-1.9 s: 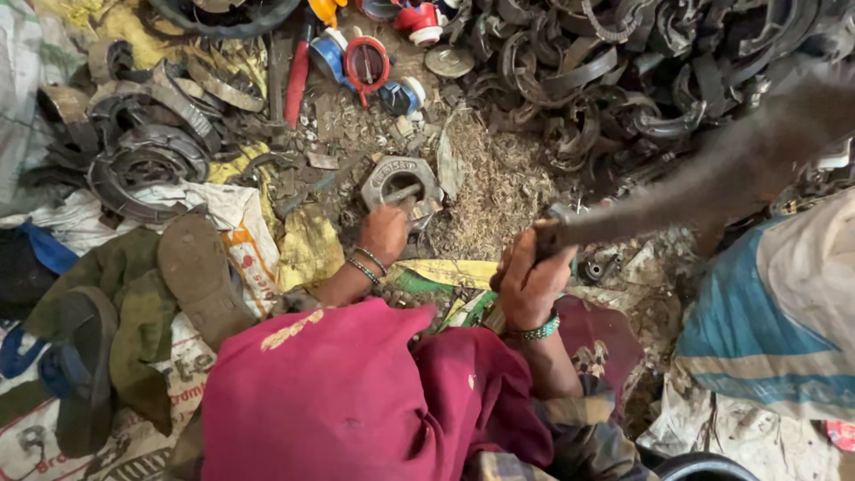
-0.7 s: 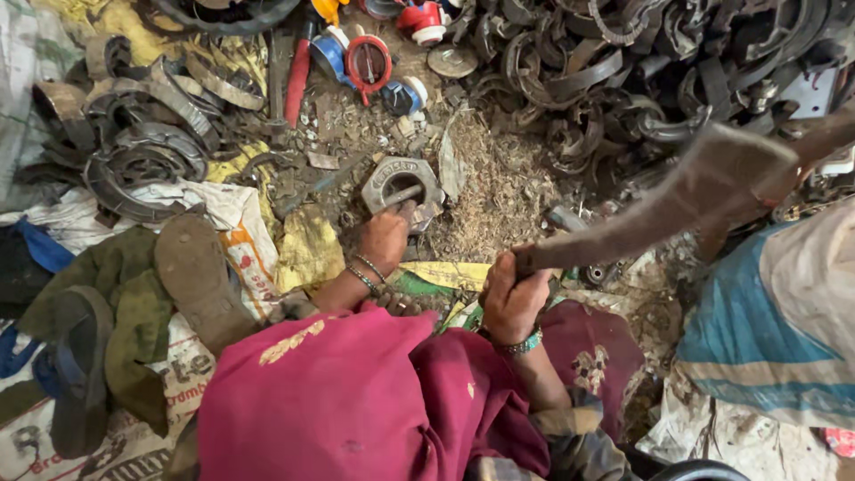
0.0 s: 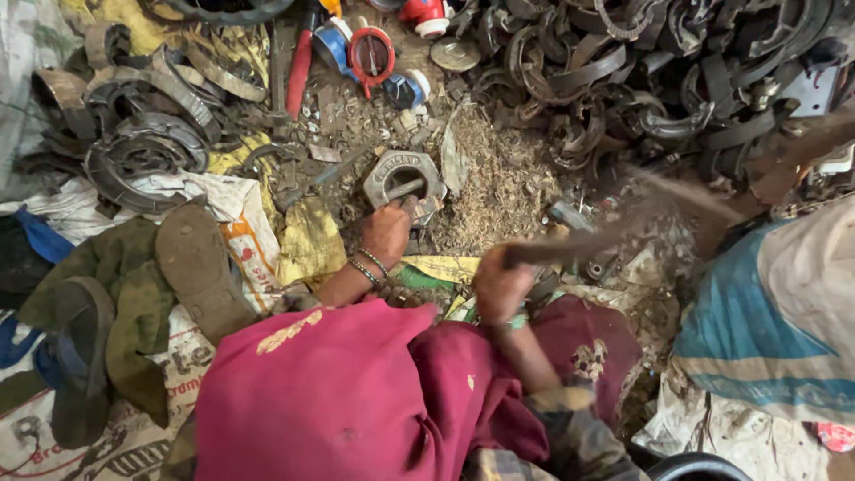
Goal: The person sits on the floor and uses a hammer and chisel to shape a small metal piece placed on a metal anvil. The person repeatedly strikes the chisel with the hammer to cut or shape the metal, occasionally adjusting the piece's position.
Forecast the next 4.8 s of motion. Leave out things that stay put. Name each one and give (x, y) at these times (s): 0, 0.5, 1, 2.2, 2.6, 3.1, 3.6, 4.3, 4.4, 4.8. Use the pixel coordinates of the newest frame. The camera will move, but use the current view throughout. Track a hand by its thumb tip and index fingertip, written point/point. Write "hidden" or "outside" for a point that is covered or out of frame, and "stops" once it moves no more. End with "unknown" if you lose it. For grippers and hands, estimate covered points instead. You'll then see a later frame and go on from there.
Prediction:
curved machete blade: (608, 238) (697, 268) (701, 217) (686, 249) (514, 153) (473, 196) (457, 209) (640, 249) (429, 207) (688, 228)
left hand: (408, 213)/(405, 215) (400, 220)/(403, 213) (398, 214)/(403, 207) (400, 218)/(403, 210) (396, 220)/(399, 210) (386, 222)/(385, 207) (393, 212)/(403, 191) (391, 213)/(397, 200) stops
right hand: (492, 247)/(498, 243) (517, 241)/(518, 238) (535, 236)/(541, 228) (515, 241)/(516, 234) (478, 245)/(491, 237) (465, 264)/(476, 262) (453, 271)/(464, 265) (510, 241)/(500, 244) (454, 257)/(463, 253) (513, 241)/(512, 235)

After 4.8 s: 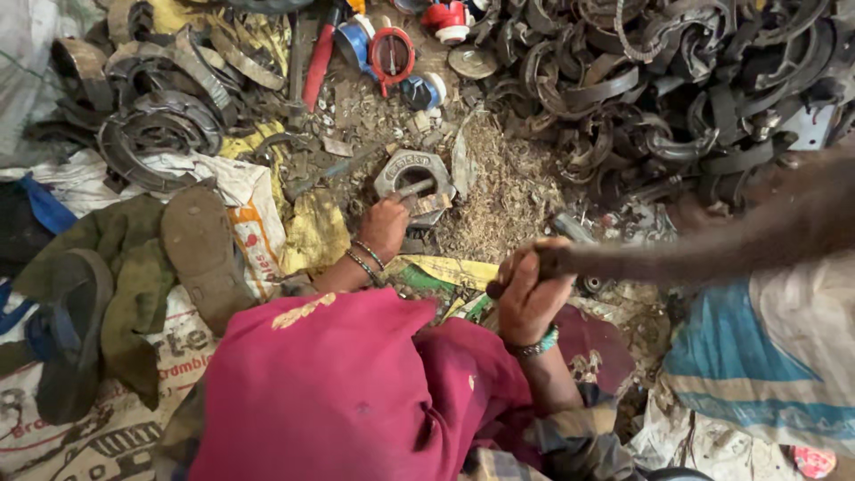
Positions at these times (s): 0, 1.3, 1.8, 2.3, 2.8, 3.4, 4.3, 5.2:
curved machete blade: (701, 254) (462, 232) (552, 258) (659, 309) (633, 223) (688, 336) (516, 190) (571, 183)
left hand: (404, 214)/(408, 207) (404, 221)/(403, 224) (406, 224)/(405, 226) (408, 224)/(408, 218) (403, 218)/(404, 215) (402, 218)/(402, 218) (400, 218)/(396, 220) (410, 230)/(407, 215)
right hand: (527, 254)/(526, 247) (463, 277)/(471, 277) (493, 266)/(499, 263) (520, 272)/(518, 271) (519, 267)/(526, 261) (521, 268)/(523, 262) (483, 263)/(494, 265) (503, 265)/(514, 262)

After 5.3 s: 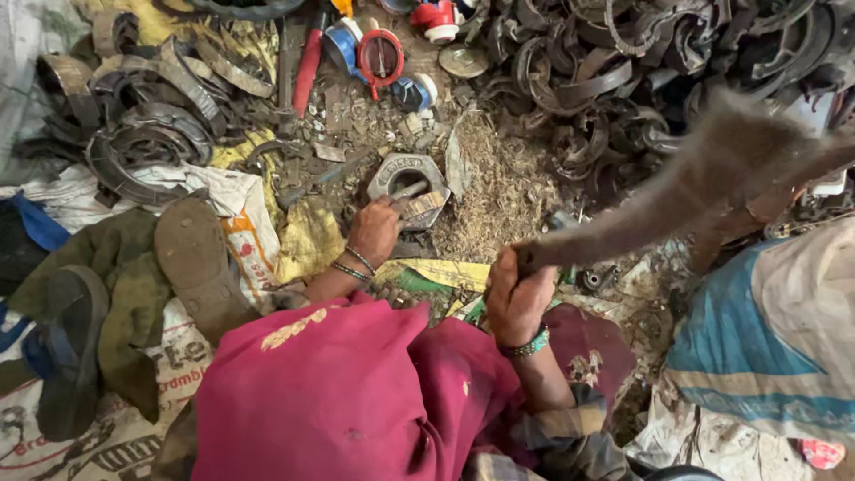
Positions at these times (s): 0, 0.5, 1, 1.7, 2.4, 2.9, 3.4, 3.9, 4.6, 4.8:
curved machete blade: (648, 214) (568, 175) (493, 212) (501, 208) (547, 222) (621, 269) (640, 276) (634, 214) (447, 229) (488, 190)
right hand: (505, 257)/(510, 255) (500, 262)/(508, 260) (480, 279)/(492, 280) (472, 279)/(480, 271) (479, 265)/(475, 268) (491, 271)/(491, 266) (494, 270)/(495, 262) (510, 255)/(510, 253) (458, 270)/(469, 266) (472, 271)/(483, 267)

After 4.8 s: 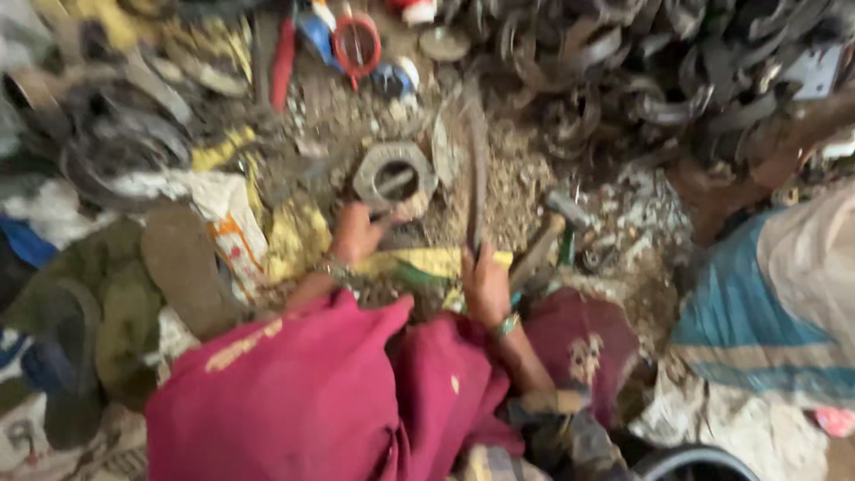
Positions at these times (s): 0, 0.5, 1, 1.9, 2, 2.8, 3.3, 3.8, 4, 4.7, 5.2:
curved machete blade: (478, 180) (442, 178) (478, 171) (425, 221) (434, 213) (502, 232) (477, 239) (479, 238) (431, 219) (519, 269) (531, 258)
left hand: (402, 221)/(391, 212) (399, 220)/(392, 212) (398, 216)/(389, 207) (396, 210)/(387, 203) (395, 208)/(385, 203) (394, 211)/(386, 207) (394, 210)/(384, 208) (394, 209)/(385, 205) (392, 207)/(384, 204) (396, 212)/(387, 206) (396, 213)/(387, 208)
right hand: (466, 264)/(477, 260) (445, 256)/(460, 252) (463, 241)/(475, 237) (444, 280)/(456, 278) (445, 273)/(457, 271) (462, 275)/(469, 274) (456, 278)/(463, 277) (456, 285)/(467, 274) (448, 282)/(460, 276) (467, 273)/(470, 272) (467, 264)/(472, 265)

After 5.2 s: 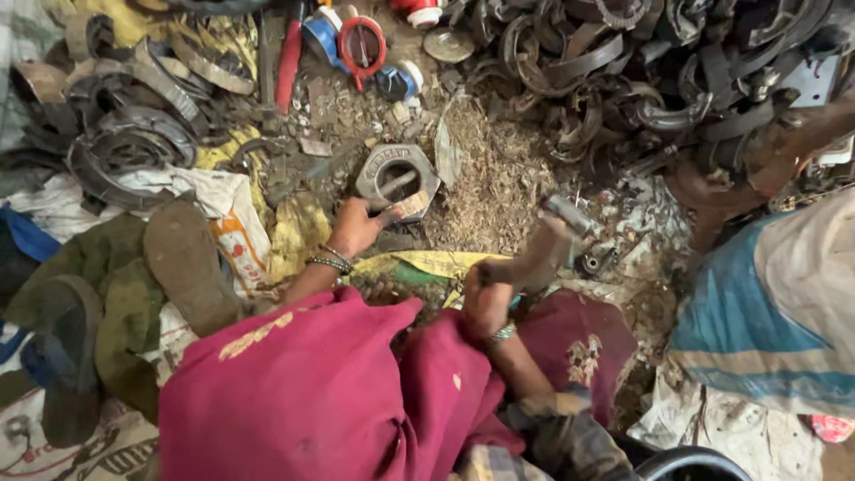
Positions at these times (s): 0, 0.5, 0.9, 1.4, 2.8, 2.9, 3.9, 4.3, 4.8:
curved machete blade: (532, 261) (463, 212) (438, 217) (560, 291) (507, 192) (533, 230) (553, 236) (458, 195) (478, 220)
curved metal brake shoe: (405, 207) (412, 200) (410, 196) (413, 193) (407, 194) (407, 193) (401, 197) (382, 196) (394, 185)
left hand: (398, 215)/(389, 210) (400, 208)/(396, 197) (401, 210)/(392, 190) (383, 218)/(385, 214) (381, 209)/(382, 209) (378, 208)/(382, 204) (371, 211)/(378, 200) (365, 221)/(363, 202) (402, 210)/(379, 189)
right hand: (468, 266)/(472, 267) (459, 273)/(469, 271) (449, 278)/(462, 278) (474, 269)/(478, 266) (469, 259)/(477, 257) (465, 253)/(473, 252) (472, 249)/(472, 250) (453, 267)/(466, 266) (464, 271)/(471, 275)

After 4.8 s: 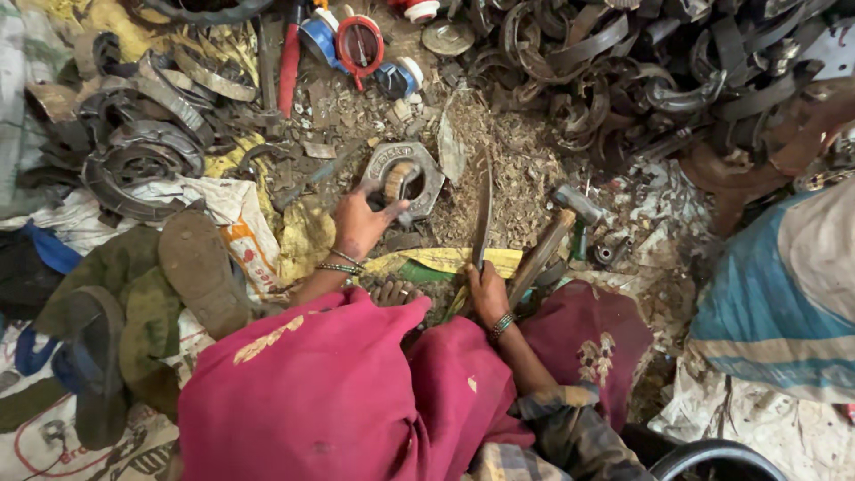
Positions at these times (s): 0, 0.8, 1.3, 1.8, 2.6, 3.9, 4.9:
curved machete blade: (484, 214) (485, 218) (482, 219) (483, 218) (532, 190) (468, 212) (468, 217)
curved metal brake shoe: (395, 183) (441, 200) (437, 204) (415, 199) (410, 189) hidden hidden
left hand: (404, 208)/(380, 187) (447, 231)/(458, 217) (405, 198)/(423, 177) (402, 213)/(399, 186) (384, 212)/(387, 205) (39, 163)/outside (399, 310)/(408, 287)
right hand: (470, 266)/(478, 270) (469, 266)/(479, 269) (466, 269)/(477, 272) (470, 266)/(478, 270) (479, 265)/(486, 262) (466, 254)/(479, 233) (606, 150)/(635, 136)

